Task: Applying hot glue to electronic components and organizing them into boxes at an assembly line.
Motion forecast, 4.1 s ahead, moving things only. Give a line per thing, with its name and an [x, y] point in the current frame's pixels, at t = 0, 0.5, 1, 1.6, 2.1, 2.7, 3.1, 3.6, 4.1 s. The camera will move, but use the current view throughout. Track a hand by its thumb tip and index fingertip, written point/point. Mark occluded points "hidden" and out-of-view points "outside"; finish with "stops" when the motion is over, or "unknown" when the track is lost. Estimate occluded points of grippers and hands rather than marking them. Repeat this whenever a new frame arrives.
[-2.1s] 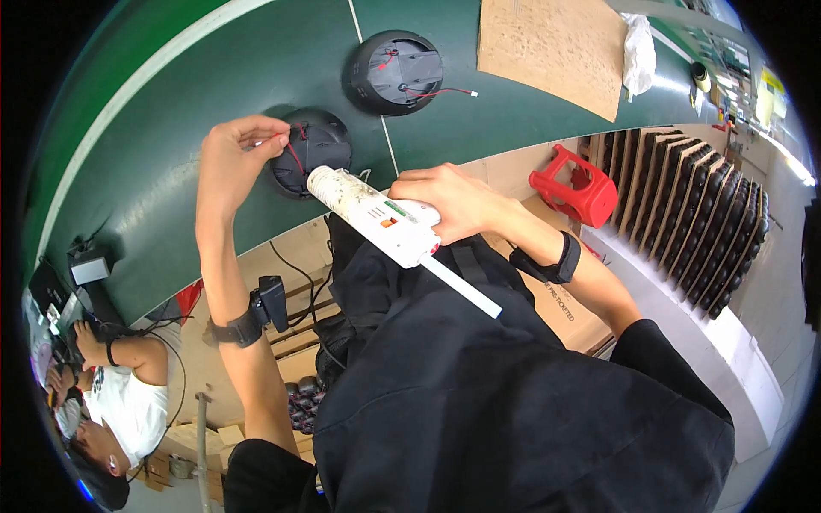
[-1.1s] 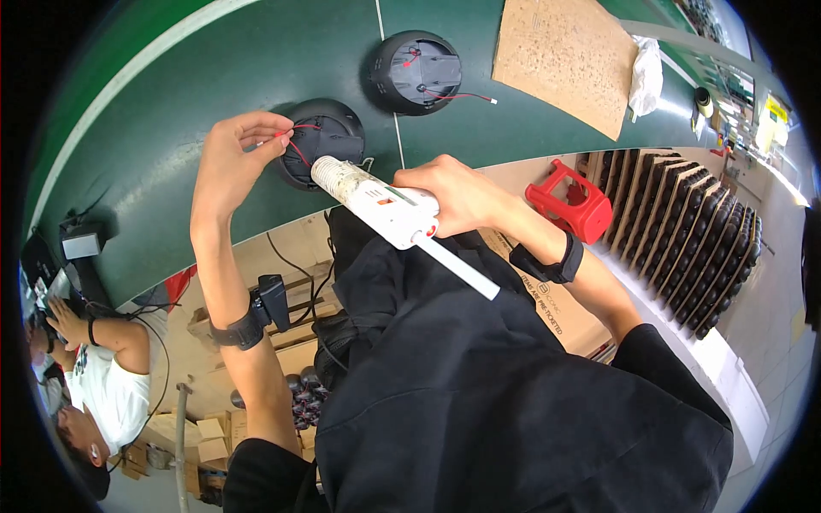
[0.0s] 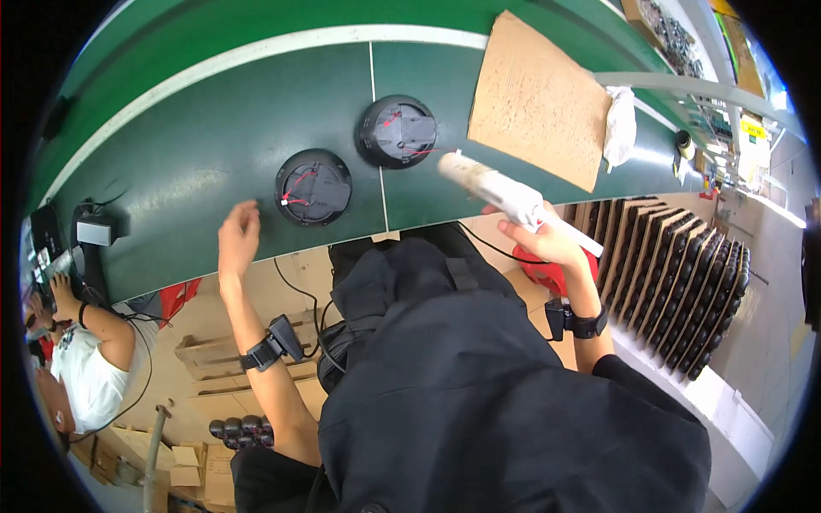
white hot glue gun: [503, 194] [528, 98] [541, 103] hidden hidden hidden hidden hidden hidden
round black housing with red wires: [313, 187] [327, 180] [334, 198] [315, 387] [334, 418] [319, 409] [319, 412] stops
round black housing with red wires: [398, 132] [398, 132] [398, 132] [395, 102] [262, 346] [218, 382] [205, 402] stops
left hand: [258, 215]/[249, 199] [339, 220]/[280, 165] [360, 215]/[287, 205] [331, 357]/[306, 393] [335, 395]/[342, 412] [321, 390]/[344, 398] [330, 388]/[348, 401] [340, 369]/[347, 377] [375, 360]/[372, 357]
right hand: [503, 229]/[493, 201] [526, 124]/[537, 103] [428, 173]/[422, 99] [392, 122]/[388, 59] [285, 349]/[229, 340] [225, 383]/[204, 385] [215, 405]/[196, 409] [228, 352]/[225, 347] [300, 331]/[302, 326]

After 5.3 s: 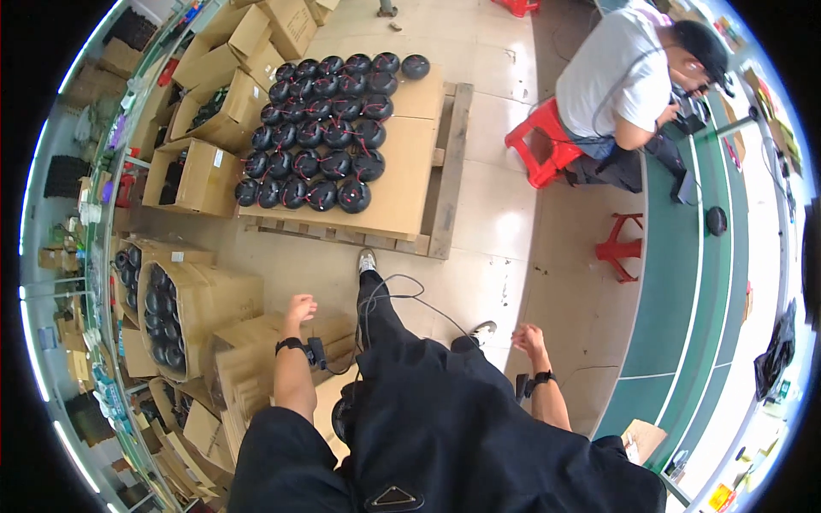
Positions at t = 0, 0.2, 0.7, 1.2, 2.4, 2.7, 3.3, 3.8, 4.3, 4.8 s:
large cardboard sheet: [340, 173] [340, 173] [335, 181] [343, 186] [327, 180] [332, 178] [363, 175] [363, 175] [363, 175] hidden
left hand: [312, 297]/[314, 296] [266, 266]/[268, 270] [263, 220]/[273, 226] [279, 232]/[282, 228] [270, 222]/[274, 221] [274, 225]/[277, 224] [311, 262]/[313, 256] [333, 288]/[339, 285] [399, 297]/[401, 296] [540, 297]/[539, 297]
right hand: [521, 324]/[517, 324] [470, 279]/[473, 286] [428, 234]/[417, 236] [434, 237]/[422, 236] [423, 233]/[415, 233] [424, 234]/[417, 237] [388, 278]/[387, 281] [433, 316]/[432, 312] [499, 418]/[495, 415] [488, 425]/[483, 421]

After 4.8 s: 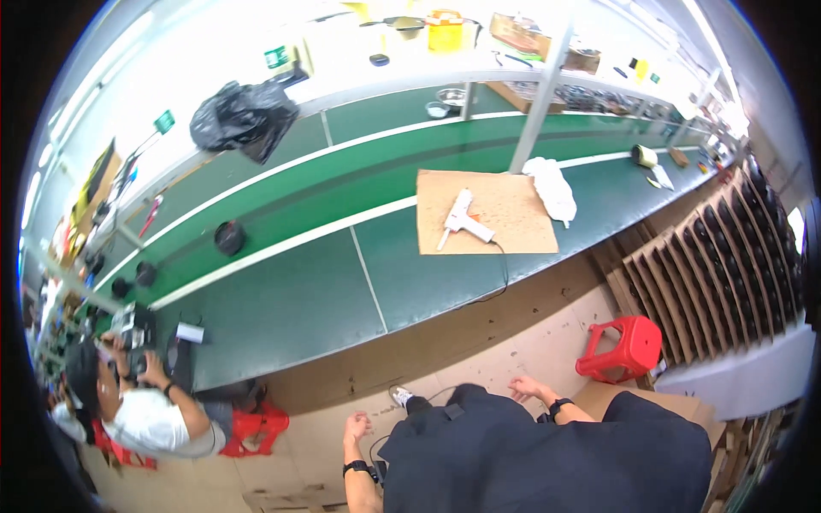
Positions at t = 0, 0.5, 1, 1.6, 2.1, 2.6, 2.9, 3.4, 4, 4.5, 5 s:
white hot glue gun: [462, 217] [462, 217] [459, 213] [453, 233] [456, 242] [446, 246] [439, 256] [394, 277] [378, 299] stops
round black housing with red wires: [230, 237] [230, 237] [230, 237] [250, 244] [344, 279] [365, 302] stops
left hand: [363, 416]/[364, 413] [346, 364]/[347, 362] [250, 285]/[248, 285] [263, 256]/[258, 252] [328, 289]/[335, 274] [350, 306]/[345, 291] [349, 304]/[345, 302] [362, 283]/[362, 284] [363, 281]/[363, 283] [343, 294]/[345, 295] [345, 313]/[340, 307]
right hand: [506, 384]/[506, 387] [484, 266]/[485, 244] [477, 239]/[482, 223] [465, 262]/[469, 263] [460, 272]/[461, 267] [450, 274]/[453, 267] [445, 286]/[448, 278] [418, 314]/[413, 299] [404, 329]/[404, 314] stops

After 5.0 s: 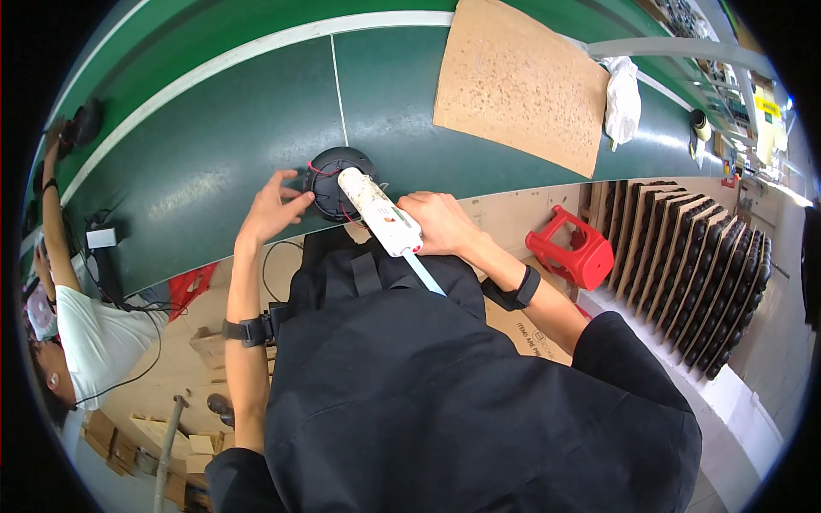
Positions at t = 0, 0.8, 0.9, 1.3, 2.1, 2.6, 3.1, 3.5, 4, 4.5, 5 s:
white hot glue gun: [384, 214] [397, 214] [396, 215] [380, 217] [389, 212] [394, 188] [471, 165] [509, 156] [492, 122] [500, 117] [511, 127]
round black housing with red wires: [340, 183] [346, 166] [346, 166] [346, 166] [346, 166] [346, 166] [348, 165] [382, 86] stops
round black housing with red wires: [86, 122] [86, 122] [86, 122] [86, 122] [86, 122] [86, 122] [86, 122] [86, 122] [86, 122] [86, 122] [134, 94]
left hand: [308, 192]/[299, 174] [320, 188]/[327, 193] [314, 184]/[322, 188] [325, 145]/[333, 165] [315, 211]/[318, 208] [294, 194]/[304, 179] [322, 211]/[308, 157] [344, 181]/[321, 124] [242, 194]/[209, 164] [130, 119]/[109, 108] [160, 125]/[149, 122]
right hand: [400, 241]/[409, 217] [413, 241]/[417, 216] [413, 241]/[417, 216] [398, 242]/[407, 219] [405, 243]/[413, 220] [407, 210]/[414, 203] [468, 204]/[457, 188] [500, 184]/[496, 168] [483, 146]/[481, 142] [488, 144]/[489, 143] [495, 158]/[496, 153]

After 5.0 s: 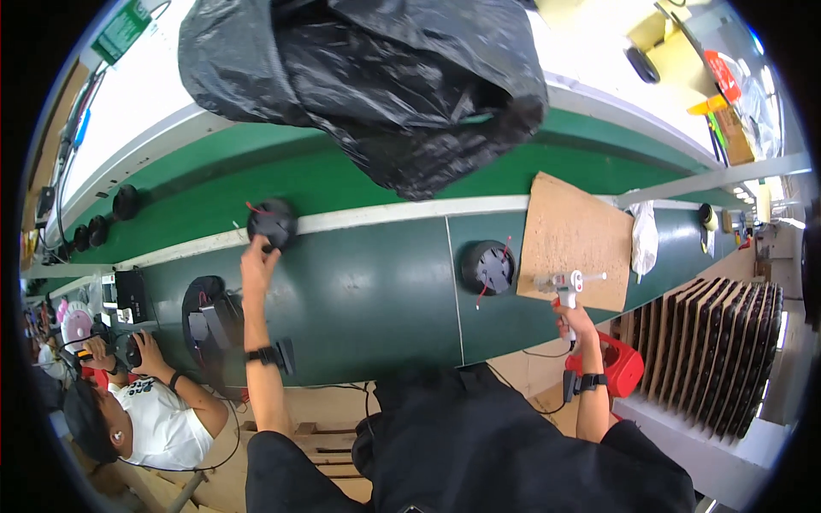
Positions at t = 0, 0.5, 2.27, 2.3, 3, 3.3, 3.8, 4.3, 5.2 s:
white hot glue gun: [564, 286] [555, 286] [457, 377] [457, 376] [470, 374] stops
round black housing with red wires: [272, 223] [446, 346] [446, 346] [446, 346] [435, 345] [453, 336] stops
left hand: [277, 251]/[266, 244] [408, 376]/[410, 367] [423, 316]/[423, 315] [420, 318]/[420, 318] [415, 341]/[405, 329] [412, 327]/[411, 307] [442, 323]/[441, 318] [447, 315]/[444, 309] [419, 349]/[419, 345]
right hand: [554, 311]/[554, 306] [547, 306]/[546, 304] [479, 389]/[472, 372] [480, 389]/[473, 372] [486, 390]/[479, 368] [492, 390]/[484, 370] [495, 395]/[490, 374] [492, 387]/[483, 372] [490, 390]/[490, 375]

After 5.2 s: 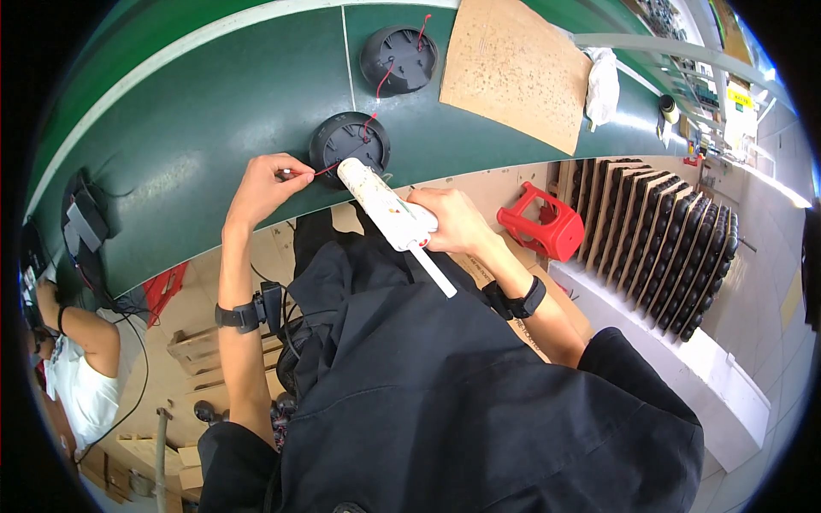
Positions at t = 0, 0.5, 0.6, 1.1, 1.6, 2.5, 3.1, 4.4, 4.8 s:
white hot glue gun: [389, 208] [401, 204] [401, 201] [402, 195] [416, 184] [482, 146] [488, 173] [414, 189] [353, 189]
round black housing with red wires: [349, 150] [349, 150] [349, 150] [349, 150] [347, 151] [318, 64] stops
left hand: [308, 177]/[308, 172] [347, 126]/[344, 121] [363, 110]/[362, 107] [332, 117]/[334, 124] [317, 185]/[313, 121] [246, 70]/[221, 51] [92, 99]/[87, 89] [259, 169]/[250, 146] [265, 140]/[261, 136]
right hand: [412, 231]/[412, 209] [423, 235]/[419, 205] [419, 233]/[419, 203] [420, 228]/[420, 200] [436, 221]/[427, 199] [473, 181]/[476, 174] [472, 209]/[479, 202] [414, 231]/[415, 192] [373, 218]/[362, 192]

